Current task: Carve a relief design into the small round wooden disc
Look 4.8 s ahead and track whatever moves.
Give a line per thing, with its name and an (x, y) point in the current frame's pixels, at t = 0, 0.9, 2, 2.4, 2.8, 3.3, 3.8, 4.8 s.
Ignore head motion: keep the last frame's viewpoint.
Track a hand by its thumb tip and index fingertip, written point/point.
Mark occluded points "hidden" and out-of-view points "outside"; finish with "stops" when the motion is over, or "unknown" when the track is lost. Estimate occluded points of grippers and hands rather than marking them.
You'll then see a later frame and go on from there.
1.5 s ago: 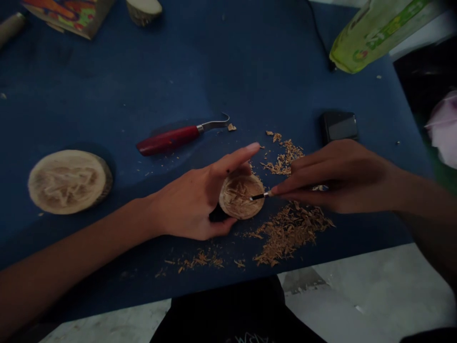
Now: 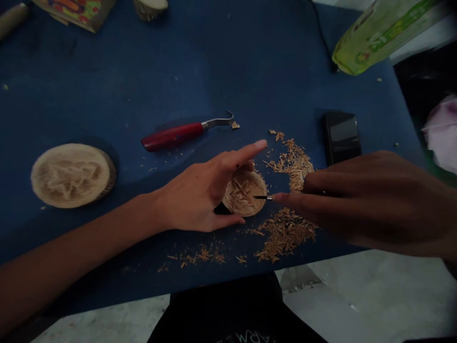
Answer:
wooden-handled carving chisel: (269, 197) (261, 199) (275, 206) (274, 189) (264, 204) (270, 199) (264, 203) (263, 201)
left hand: (241, 222)/(266, 141) (236, 210)/(269, 146) (239, 211)/(273, 147) (236, 211)/(273, 144) (240, 214)/(271, 148) (239, 215)/(272, 149) (238, 212)/(273, 152) (236, 212)/(269, 151)
right hand: (314, 196)/(288, 205) (289, 189)/(281, 206) (298, 214)/(293, 235) (297, 190)/(274, 191) (318, 215)/(290, 227) (293, 199)/(272, 203) (314, 205)/(300, 224) (298, 190)/(297, 214)

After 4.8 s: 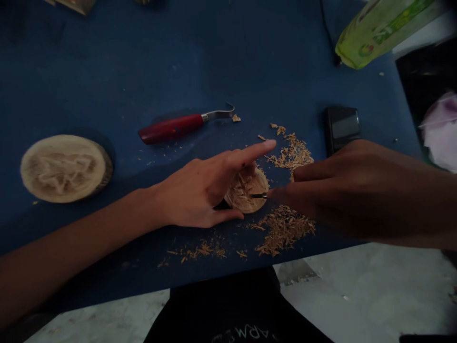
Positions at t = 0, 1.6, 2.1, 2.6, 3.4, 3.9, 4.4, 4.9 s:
wooden-handled carving chisel: (264, 195) (269, 187) (265, 189) (262, 191) (270, 195) (262, 193) (261, 195) (266, 194)
right hand: (300, 184)/(298, 208) (285, 181)/(276, 198) unknown

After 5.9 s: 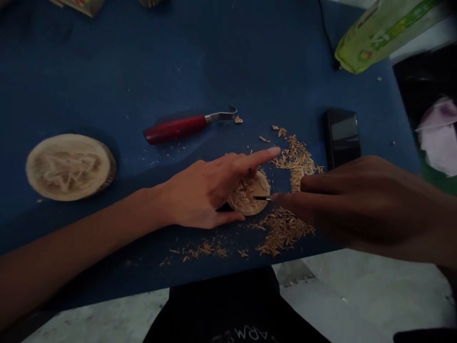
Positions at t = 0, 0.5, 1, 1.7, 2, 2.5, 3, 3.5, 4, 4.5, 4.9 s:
right hand: (307, 198)/(296, 211) (278, 191)/(272, 205) (301, 192)/(299, 211) (281, 191)/(271, 197) (290, 194)/(298, 213) (271, 192)/(270, 201) (280, 195)/(288, 216) (282, 197)/(276, 202) (270, 192)/(269, 206) (280, 200)/(278, 217) (271, 194)/(270, 203)

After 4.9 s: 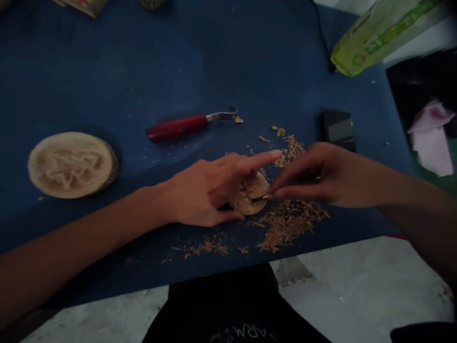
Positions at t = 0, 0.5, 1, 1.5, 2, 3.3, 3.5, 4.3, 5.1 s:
wooden-handled carving chisel: (269, 196) (266, 198) (273, 186) (262, 191) hidden (260, 195) (260, 192) (263, 195) (264, 190)
right hand: (270, 191)/(269, 201) (285, 198)/(278, 211) (277, 191)/(273, 192) (277, 187)/(285, 204) unknown

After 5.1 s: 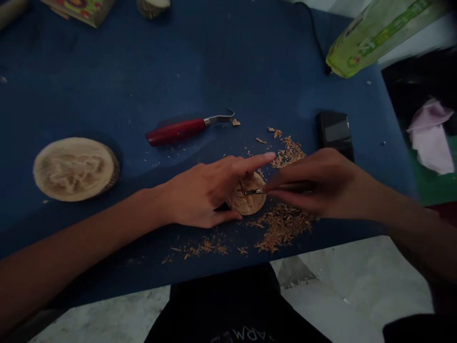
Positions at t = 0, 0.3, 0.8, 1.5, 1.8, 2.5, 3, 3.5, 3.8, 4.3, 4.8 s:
small round carved wooden disc: (246, 193) (248, 192) (248, 193) (246, 177) (263, 149) (265, 148) (268, 144) (264, 164) (255, 149) (261, 156) (254, 160)
wooden-handled carving chisel: (263, 191) (271, 190) (260, 191) (292, 155) (312, 154) (299, 173) (301, 169) (310, 142) (301, 144) (308, 148) (287, 140)
left hand: (240, 210)/(277, 156) (244, 216)/(278, 155) (242, 212)/(280, 155) (246, 212)/(253, 132) (246, 188)/(220, 90) (227, 158)/(208, 75) (231, 163)/(213, 83) (241, 181)/(234, 102) (237, 164)/(213, 88) (248, 178)/(222, 104) (249, 168)/(221, 104)
right hand: (270, 187)/(267, 198) (281, 190)/(274, 195) (270, 199)/(273, 194) (257, 170)/(266, 172) (265, 162)/(266, 157) (266, 179)/(264, 161) (268, 167)/(264, 162) (275, 159)/(274, 159) (280, 152)/(259, 155) (276, 163)/(276, 167) (263, 151)/(255, 141)

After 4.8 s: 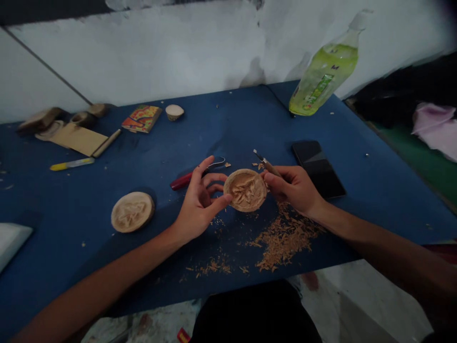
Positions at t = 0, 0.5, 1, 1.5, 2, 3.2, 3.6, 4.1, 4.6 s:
small round carved wooden disc: (246, 190) (244, 192) (243, 194) (243, 196) (238, 204) stops
wooden-handled carving chisel: (272, 170) (273, 172) (275, 175) (273, 177) (267, 178) (291, 213) (280, 225) (265, 221) (265, 219)
left hand: (235, 196)/(215, 158) (234, 201)/(215, 160) (234, 204)/(215, 161) (244, 220)/(219, 164) (242, 224)/(225, 171) (246, 237)/(224, 167) stops

